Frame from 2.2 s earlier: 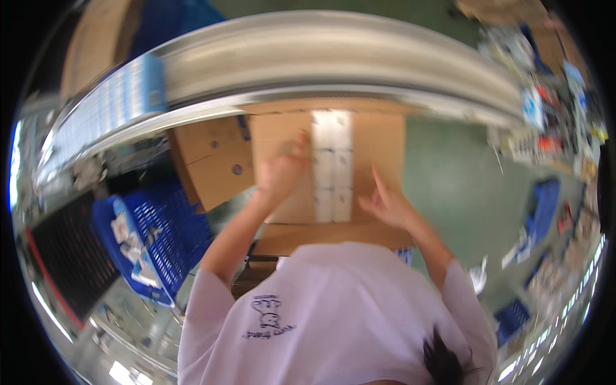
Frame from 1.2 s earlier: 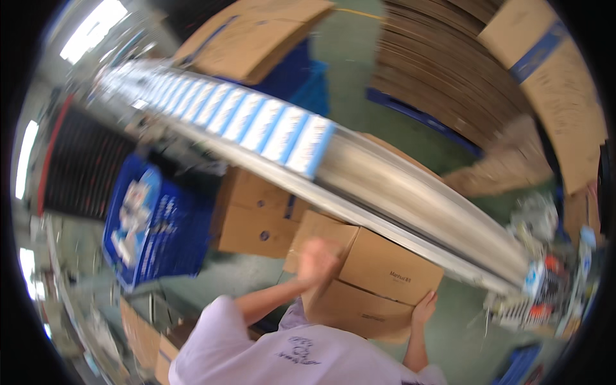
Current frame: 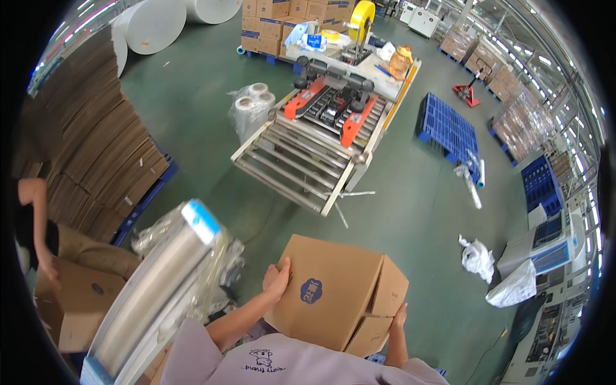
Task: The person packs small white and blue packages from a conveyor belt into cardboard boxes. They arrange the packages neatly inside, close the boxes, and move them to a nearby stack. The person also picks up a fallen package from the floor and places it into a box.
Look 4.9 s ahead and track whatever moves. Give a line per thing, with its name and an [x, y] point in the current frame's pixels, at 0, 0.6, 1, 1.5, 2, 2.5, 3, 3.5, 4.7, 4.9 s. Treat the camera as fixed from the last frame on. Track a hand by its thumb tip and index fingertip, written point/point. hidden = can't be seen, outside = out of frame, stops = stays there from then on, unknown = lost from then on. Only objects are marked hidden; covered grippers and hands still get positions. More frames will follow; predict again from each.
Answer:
filled cardboard box: [335, 294] [320, 176] [300, 134] [314, 106] [318, 101] hidden hidden hidden hidden hidden
left hand: [288, 258]/[278, 268] [263, 166]/[264, 183] [287, 148]/[269, 157] [305, 121]/[285, 123] [274, 256]/[274, 257] [368, 271]/[370, 276] [367, 334]/[366, 332] outside unknown
right hand: [407, 300]/[394, 299] [366, 145]/[362, 155] [303, 106]/[311, 111] [314, 108]/[309, 95] [317, 105]/[308, 95] [326, 206]/[322, 209] [285, 253]/[281, 252] [246, 311]/[247, 311] outside unknown

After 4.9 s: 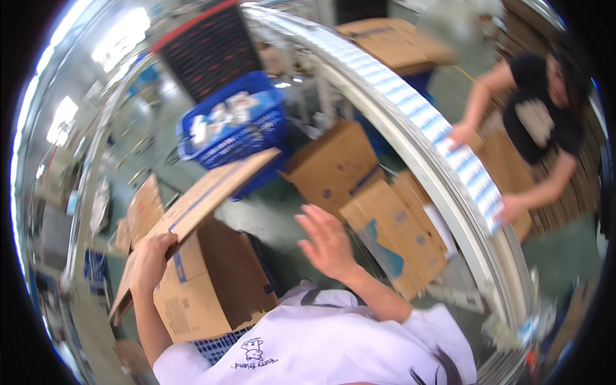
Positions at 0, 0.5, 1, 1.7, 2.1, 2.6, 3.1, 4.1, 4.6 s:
cardboard carton with blue logo: [193, 212] [445, 240] [423, 208] [430, 234] [380, 194] [418, 218] [398, 205] [376, 204] [379, 204]
left hand: [167, 251]/[175, 244] [415, 217]/[427, 218] [418, 144]/[425, 137] [435, 247]/[457, 232] [354, 126]/[357, 142] [404, 182]/[403, 169] [359, 155]/[352, 142] [332, 172]/[344, 153] [329, 177]/[342, 160]
right hand: [305, 243]/[302, 217] [490, 251]/[522, 262] [426, 258]/[447, 237] [469, 275]/[491, 280] [418, 256]/[414, 256] [368, 189]/[383, 185] [437, 252]/[451, 251] [402, 257]/[403, 263] [405, 240]/[421, 239]

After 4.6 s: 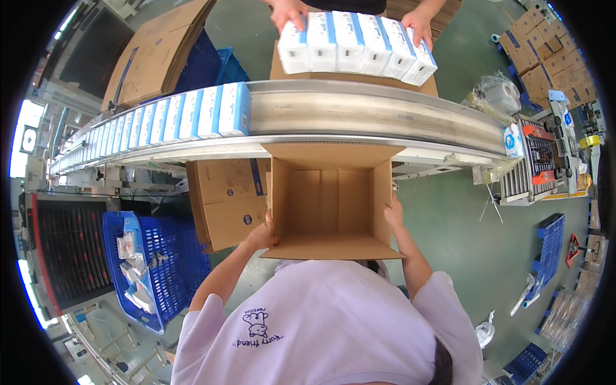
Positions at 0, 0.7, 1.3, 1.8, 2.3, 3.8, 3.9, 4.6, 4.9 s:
left hand: [276, 238]/[263, 211] [290, 238]/[266, 210] [294, 235]/[271, 208] [293, 241]/[267, 210] [291, 240]/[267, 210] [287, 242]/[268, 210] [287, 242]/[267, 210] [281, 247]/[260, 212] [273, 248]/[258, 217]
right hand: [383, 204]/[391, 187] [388, 212]/[395, 198] [391, 209]/[397, 194] [389, 208]/[396, 196] [389, 211]/[397, 199] [390, 211]/[397, 198] [390, 211]/[397, 198] [385, 215]/[394, 200] [380, 218]/[388, 205]

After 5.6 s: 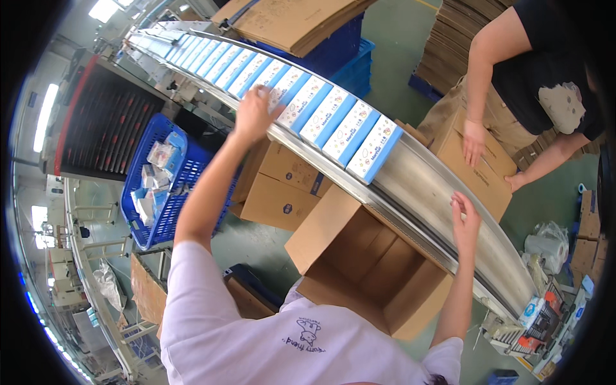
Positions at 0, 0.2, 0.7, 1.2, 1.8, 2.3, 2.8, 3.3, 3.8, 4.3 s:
row of six white and blue tissue packs: [322, 116] [341, 128] [425, 186] [348, 296] [356, 279] stops
row of six white and blue tissue packs: [219, 62] [219, 62] [219, 62] [219, 62] [219, 62] [302, 105] [420, 178] [385, 287] [372, 267] [384, 264]
left hand: [286, 108]/[274, 92] [316, 93]/[285, 89] [387, 162]/[373, 132] [345, 267]/[331, 255] [338, 286]/[349, 260] [272, 79]/[249, 71] [392, 169]/[378, 133] [352, 273]/[337, 228] [363, 252]/[358, 237] [353, 240]/[356, 232]
right hand: [450, 206]/[453, 196] [441, 203]/[443, 195] [468, 223]/[493, 223] [381, 297]/[391, 299] [371, 307]/[387, 282] [450, 210]/[451, 205] [464, 215]/[482, 211] [408, 312]/[439, 307] [378, 272]/[379, 277] [388, 261]/[396, 256]

